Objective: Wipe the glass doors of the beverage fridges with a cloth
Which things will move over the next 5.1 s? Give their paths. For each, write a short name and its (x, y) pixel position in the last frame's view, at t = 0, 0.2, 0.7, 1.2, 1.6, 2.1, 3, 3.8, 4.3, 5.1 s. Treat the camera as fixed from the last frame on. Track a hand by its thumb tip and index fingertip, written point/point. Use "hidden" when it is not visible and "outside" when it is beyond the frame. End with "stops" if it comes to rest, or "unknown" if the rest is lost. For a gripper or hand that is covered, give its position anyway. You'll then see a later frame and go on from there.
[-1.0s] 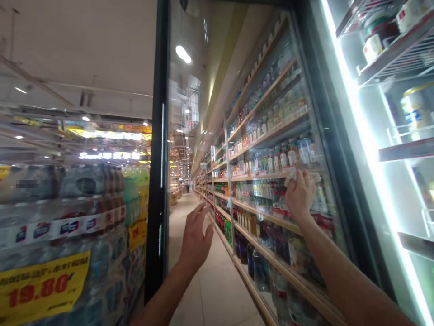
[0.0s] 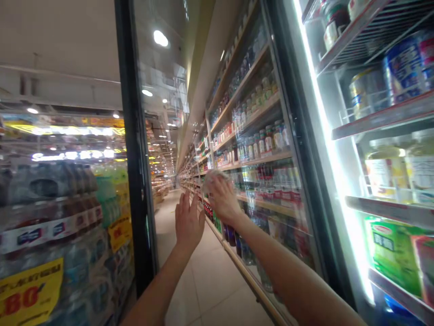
small whitish cloth: (214, 181) (267, 166) (268, 159) (214, 163) (209, 188) (215, 192) (174, 175) (168, 179) (206, 195) (180, 205)
left hand: (201, 210)/(198, 195) (198, 219)/(197, 204) (201, 219)/(198, 204) (188, 203)/(184, 188) (230, 198)/(228, 183) (216, 202)/(220, 188) (183, 181)/(180, 169) (189, 194)/(188, 179) (206, 202)/(211, 188) (182, 219)/(172, 197)
right hand: (215, 191)/(211, 177) (259, 178)/(258, 167) (254, 165)/(258, 153) (214, 179)/(211, 165) (236, 194)/(232, 180) (238, 198)/(234, 186) (239, 199)/(234, 189) (238, 201)/(233, 189) (239, 204)/(235, 189) (181, 213)/(179, 195)

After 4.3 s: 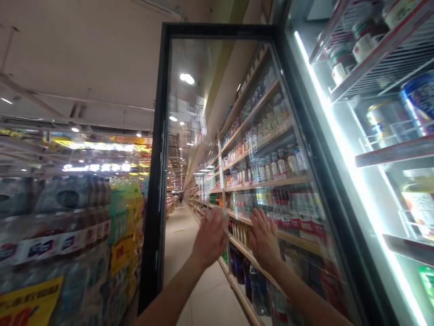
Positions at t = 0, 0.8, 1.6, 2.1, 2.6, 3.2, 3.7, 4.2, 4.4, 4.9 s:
small whitish cloth: (218, 218) (191, 228) (254, 212) (252, 238) (292, 240) (307, 241) (264, 242) (264, 242) (235, 277) (312, 262)
left hand: (218, 226)/(224, 211) (192, 244)/(184, 218) (206, 251)/(189, 227) (208, 258)/(194, 237) (212, 271)/(199, 250) (209, 275)/(199, 253) (208, 283)/(201, 261) (208, 293)/(203, 269) (207, 297)/(202, 270) (214, 306)/(205, 280)
right hand: (253, 232)/(249, 214) (191, 238)/(191, 217) (246, 228)/(252, 208) (258, 252)/(250, 234) (285, 254)/(281, 236) (300, 257)/(300, 237) (269, 255)/(259, 237) (252, 266)/(249, 245) (242, 290)/(227, 277) (296, 275)/(300, 254)

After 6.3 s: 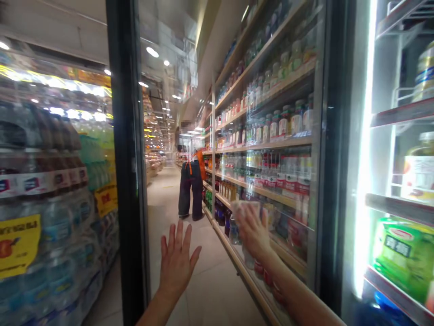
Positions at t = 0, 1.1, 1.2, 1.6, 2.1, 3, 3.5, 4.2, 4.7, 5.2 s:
small whitish cloth: (247, 212) (214, 199) (192, 187) (200, 195) (180, 176) (211, 222) (195, 175) (225, 173) (242, 224) (238, 198)
left hand: (196, 243)/(190, 226) (211, 208)/(214, 194) (199, 199)/(199, 183) (204, 207)/(209, 193) (186, 203)/(194, 188) (202, 225)/(217, 218) (199, 206)/(208, 192) (228, 204)/(235, 189) (237, 222)/(250, 212) (236, 223)/(234, 198)
right hand: (242, 222)/(235, 208) (261, 215)/(265, 196) (258, 211)/(262, 194) (254, 213)/(253, 199) (253, 213)/(254, 199) (255, 214)/(253, 199) (254, 214)/(255, 198) (261, 218)/(261, 202) (265, 221)/(263, 205) (231, 220)/(231, 201)

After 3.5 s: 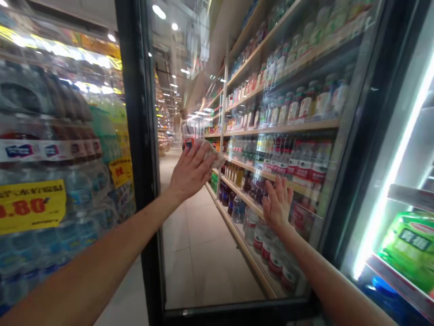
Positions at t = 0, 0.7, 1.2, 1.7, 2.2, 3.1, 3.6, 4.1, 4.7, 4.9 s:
small whitish cloth: (207, 155) (239, 155) (253, 206) (251, 180) (300, 183) (260, 206) (302, 216) (291, 196) (257, 165) (286, 140)
left hand: (211, 186)/(221, 172) (239, 186)/(248, 171) (247, 203)/(261, 195) (246, 205)/(246, 180) (224, 204)/(223, 183) (225, 214)/(224, 195) (224, 215)/(223, 197) (201, 231)/(199, 214) (193, 202)/(187, 183) (202, 173)/(194, 150)
right hand: (265, 198)/(268, 183) (272, 202)/(273, 186) (275, 206)/(276, 189) (242, 201)/(244, 182) (284, 192)/(295, 177) (257, 218)/(255, 205) (287, 221)/(294, 210) (266, 208)/(276, 196) (251, 177)/(247, 161) (269, 152)/(276, 131)

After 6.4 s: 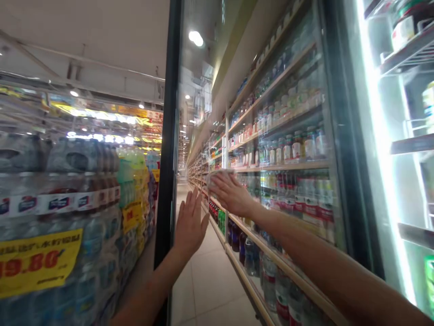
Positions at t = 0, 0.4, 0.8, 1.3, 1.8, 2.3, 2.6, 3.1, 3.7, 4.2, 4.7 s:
small whitish cloth: (220, 181) (196, 199) (207, 186) (239, 245) (218, 245) (235, 203) (254, 194) (303, 237) (303, 253) (269, 266) (221, 235)
left hand: (207, 213)/(202, 194) (185, 214)/(184, 194) (217, 216)/(210, 193) (234, 254)/(246, 245) (218, 269)/(225, 254) (247, 233)/(245, 226) (261, 223)/(268, 208) (304, 259)/(312, 249) (304, 285)/(317, 278) (266, 286)/(278, 276) (219, 259)/(230, 247)
right hand: (221, 187)/(212, 178) (196, 209)/(186, 199) (206, 206)/(202, 188) (267, 212)/(262, 199) (268, 213)/(263, 199) (285, 233)/(278, 219) (305, 239)/(298, 221) (331, 260)/(327, 240) (359, 291)/(353, 266) (299, 283)/(289, 261) (269, 276)/(258, 256)

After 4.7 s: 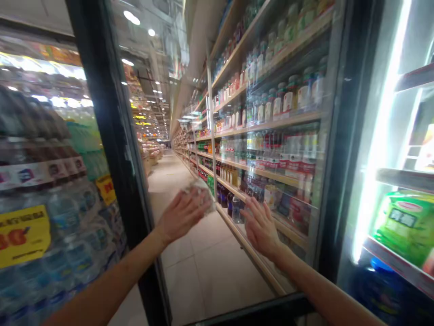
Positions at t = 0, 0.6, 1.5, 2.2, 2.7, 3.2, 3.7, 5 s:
small whitish cloth: (200, 196) (199, 243) (185, 170) (194, 175) (210, 178) (208, 162) (167, 147) (191, 198)
left hand: (199, 217)/(209, 206) (200, 244)/(210, 234) (194, 188)/(202, 175) (196, 186)/(206, 179) (206, 181)/(212, 165) (211, 173)/(223, 163) (191, 162)/(191, 144) (181, 218)/(162, 198)
right hand: (248, 225)/(238, 210) (237, 224)/(225, 211) (243, 213)/(233, 200) (238, 212)/(234, 196) (234, 205)/(226, 190) (247, 195)/(240, 182) (248, 196)/(240, 183) (175, 220)/(165, 207)

